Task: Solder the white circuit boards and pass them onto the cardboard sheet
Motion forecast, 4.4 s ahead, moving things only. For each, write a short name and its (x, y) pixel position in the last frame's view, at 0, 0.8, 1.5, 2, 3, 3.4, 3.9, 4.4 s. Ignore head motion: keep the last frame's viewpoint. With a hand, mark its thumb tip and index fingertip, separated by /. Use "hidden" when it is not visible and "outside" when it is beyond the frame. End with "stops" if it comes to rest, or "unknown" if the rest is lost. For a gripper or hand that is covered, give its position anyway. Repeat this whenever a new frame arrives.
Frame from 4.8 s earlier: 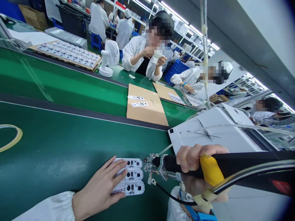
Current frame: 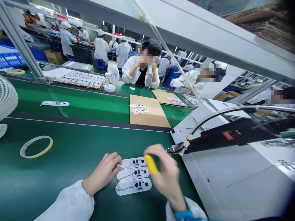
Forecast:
white oval circuit board: (132, 163) (130, 162) (131, 162) (129, 165) (129, 163) (129, 163) (130, 162) (129, 156)
left hand: (120, 166)/(120, 167) (121, 158)/(122, 164) (120, 163)/(124, 170) (122, 161)/(125, 164) (122, 161)/(123, 163) (120, 163)/(123, 163) (119, 146)/(119, 146) unknown

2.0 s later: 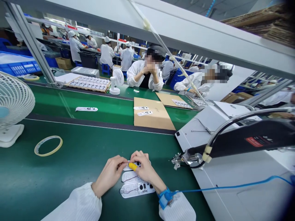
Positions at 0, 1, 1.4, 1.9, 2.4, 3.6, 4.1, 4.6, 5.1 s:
white oval circuit board: (134, 166) (133, 164) (134, 164) (135, 163) (134, 156) stops
white oval circuit board: (87, 109) (87, 109) (87, 109) (87, 109) hidden (125, 140) stops
left hand: (127, 162)/(129, 166) (126, 163)/(127, 165) (124, 164)/(128, 164) (123, 147)/(123, 147) unknown
right hand: (130, 164)/(130, 166) (131, 164)/(131, 165) (130, 164)/(131, 164) (135, 164)/(133, 162) (149, 178)/(140, 170) (138, 172)/(136, 169) (129, 165)/(133, 167) (130, 173)/(128, 173) (133, 173)/(132, 173)

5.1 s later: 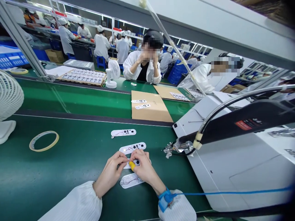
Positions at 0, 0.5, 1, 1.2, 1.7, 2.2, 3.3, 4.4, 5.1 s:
left hand: (126, 162)/(130, 164) (127, 162)/(130, 165) (126, 162)/(128, 163) (125, 162)/(126, 163) (124, 160)/(127, 162) (120, 175)/(124, 183) (121, 183)/(130, 190) (125, 180)/(132, 180) (125, 179)/(127, 183)
right hand: (132, 164)/(131, 164) (134, 165)/(131, 165) (136, 167)/(131, 165) (136, 166)/(131, 163) (134, 163)/(131, 161) (140, 181)/(136, 181) (139, 181)/(131, 177) (134, 182)/(130, 182) (133, 183)/(130, 183)

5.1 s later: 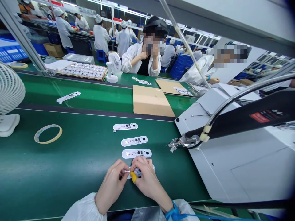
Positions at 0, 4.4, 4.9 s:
white oval circuit board: (138, 171) (145, 98) (145, 98)
white oval circuit board: (125, 126) (126, 127) (137, 150)
white oval circuit board: (69, 97) (132, 141) (138, 158)
left hand: (127, 171)/(130, 174) (130, 143)/(134, 138) (135, 160)/(143, 156)

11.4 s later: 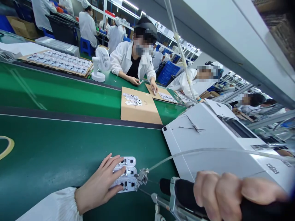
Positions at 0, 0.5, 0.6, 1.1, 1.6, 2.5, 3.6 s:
black electric screwdriver: (235, 201) (200, 155) (197, 153) (191, 153) (207, 171) (196, 166) (177, 149)
right hand: (251, 216)/(235, 199) (192, 154)/(187, 145) (190, 153)/(185, 145) (189, 145)/(180, 144) (232, 174)/(222, 164) (196, 161)/(185, 157) (171, 144)/(167, 144)

